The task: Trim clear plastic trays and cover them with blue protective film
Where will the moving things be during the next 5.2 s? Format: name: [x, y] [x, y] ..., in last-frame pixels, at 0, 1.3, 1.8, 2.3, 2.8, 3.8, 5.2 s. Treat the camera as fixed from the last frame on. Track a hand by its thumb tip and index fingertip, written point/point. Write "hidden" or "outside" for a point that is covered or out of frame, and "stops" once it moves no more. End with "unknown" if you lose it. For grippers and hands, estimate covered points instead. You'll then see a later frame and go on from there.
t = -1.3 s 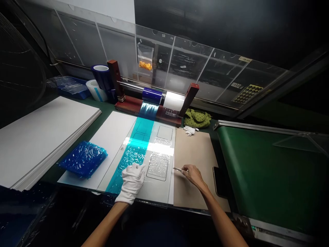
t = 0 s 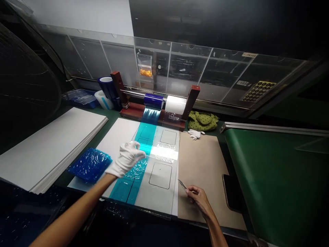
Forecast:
silver utility knife: [184, 187] [165, 181] [128, 181] [127, 180] [146, 189] [122, 170] [139, 153]
blue film offcut: hidden hidden hidden hidden [120, 201] [103, 211] hidden
right hand: [185, 189]/[185, 192] [168, 186]/[165, 176] [130, 183]/[123, 179] [129, 181]/[122, 179] [152, 189]/[145, 187] [125, 174]/[123, 174] [142, 154]/[136, 153]

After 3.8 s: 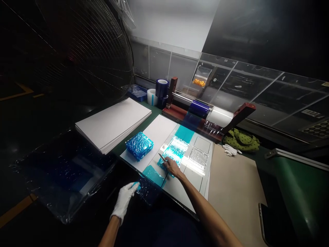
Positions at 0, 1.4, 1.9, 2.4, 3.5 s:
silver utility knife: [163, 158] [177, 149] [176, 151] [187, 173] [212, 185]
clear plastic tray: [171, 158] [171, 158] [171, 158] hidden [144, 142]
left hand: [140, 182]/[140, 184] [169, 155]/[167, 150] [167, 156]/[165, 149] unknown
right hand: [165, 162]/[163, 162] [181, 151]/[174, 148] [178, 151]/[173, 152] [193, 176]/[188, 173] [212, 187]/[211, 188]

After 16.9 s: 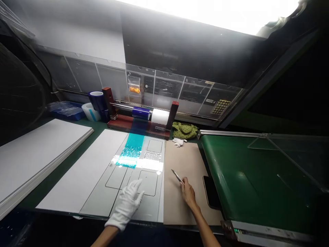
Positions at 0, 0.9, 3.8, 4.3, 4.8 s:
silver utility knife: [178, 177] [165, 168] [183, 187] stops
clear protective film strip: [153, 153] [154, 154] [149, 185] stops
left hand: [143, 191]/[144, 179] [151, 160]/[156, 157] [165, 178]/[160, 153] unknown
right hand: [182, 183]/[180, 183] [170, 170]/[170, 173] [261, 139]/[244, 133] unknown

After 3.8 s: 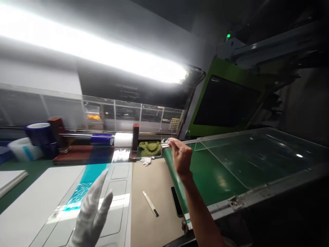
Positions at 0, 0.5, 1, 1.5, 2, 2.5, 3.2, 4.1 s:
clear molded tray pair with sprue: [166, 143] [160, 124] hidden hidden hidden hidden [104, 211] outside
right hand: [172, 142]/[168, 141] [189, 134]/[178, 125] unknown

